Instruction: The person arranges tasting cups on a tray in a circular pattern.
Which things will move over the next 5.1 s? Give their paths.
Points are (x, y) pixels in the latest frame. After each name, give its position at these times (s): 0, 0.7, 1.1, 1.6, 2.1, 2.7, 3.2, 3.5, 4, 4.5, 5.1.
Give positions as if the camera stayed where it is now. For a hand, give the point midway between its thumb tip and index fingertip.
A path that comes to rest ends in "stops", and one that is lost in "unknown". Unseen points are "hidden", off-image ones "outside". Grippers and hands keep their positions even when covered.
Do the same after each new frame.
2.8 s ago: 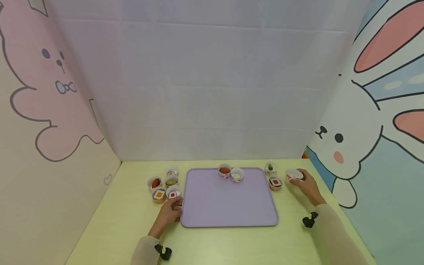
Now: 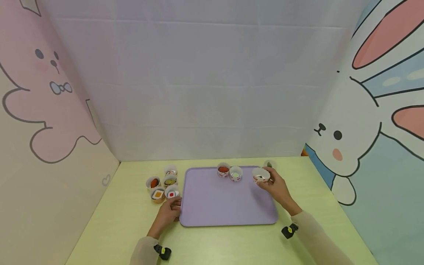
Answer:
white cup with dark and white sushi: (261, 176) (251, 179) (249, 182) stops
right hand: (259, 175) (251, 179) (249, 181) (249, 183) (248, 183) (248, 182) (249, 180) (250, 176) (255, 173) (263, 169) (274, 168)

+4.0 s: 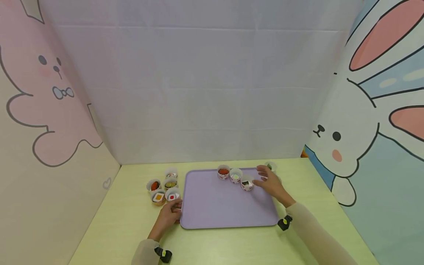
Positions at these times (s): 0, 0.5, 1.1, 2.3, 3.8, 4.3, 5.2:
pink cup with red-centered sushi roll: (274, 182) (274, 182) (274, 182) (274, 182) (275, 182) (276, 182) (280, 175)
right hand: (254, 174) (263, 171) (274, 170) (276, 178) (272, 182) (273, 181) (277, 174)

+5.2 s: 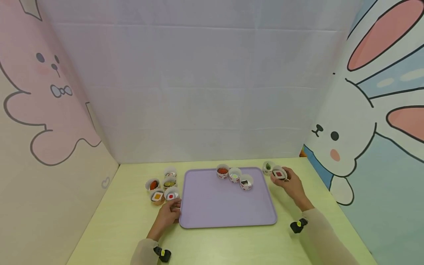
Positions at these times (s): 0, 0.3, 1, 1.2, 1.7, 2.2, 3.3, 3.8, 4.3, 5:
pink cup with red-centered sushi roll: (279, 174) (279, 173) (271, 177) (266, 180) (259, 187) (256, 192) (250, 195) (247, 194) stops
right hand: (276, 173) (276, 172) (267, 175) (262, 178) (257, 186) (253, 191) (247, 194) (245, 194) (245, 195) (248, 187)

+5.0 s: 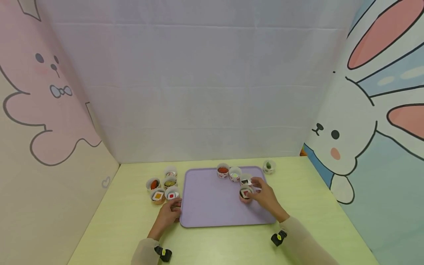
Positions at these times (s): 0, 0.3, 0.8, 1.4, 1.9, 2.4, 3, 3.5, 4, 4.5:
right hand: (248, 186) (252, 178) (262, 165) (273, 157) (277, 157) (275, 161) (272, 165) (269, 166) (268, 170) (269, 170)

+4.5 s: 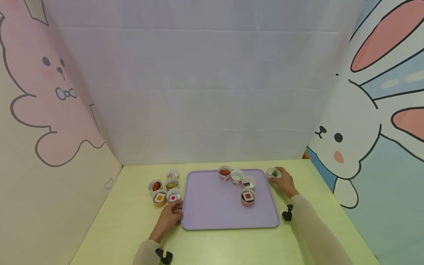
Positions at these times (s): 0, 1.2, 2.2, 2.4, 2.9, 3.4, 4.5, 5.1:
white cup with green food: (274, 174) (283, 174) (276, 188) (273, 193) (264, 204) (256, 211) (249, 213) (243, 210)
right hand: (271, 173) (280, 172) (272, 187) (269, 192) (261, 203) (253, 211) (245, 213) (246, 212)

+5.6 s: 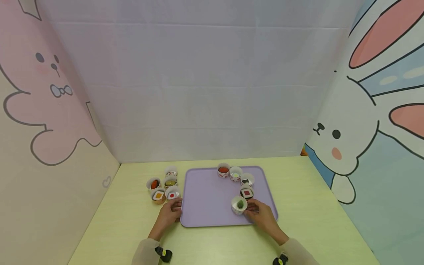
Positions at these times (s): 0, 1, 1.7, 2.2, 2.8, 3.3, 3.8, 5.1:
left hand: (181, 206) (181, 207) (181, 207) (181, 207) (181, 206) (181, 207) (181, 208) (153, 195)
right hand: (244, 208) (251, 200) (266, 186) (272, 188) (271, 190) stops

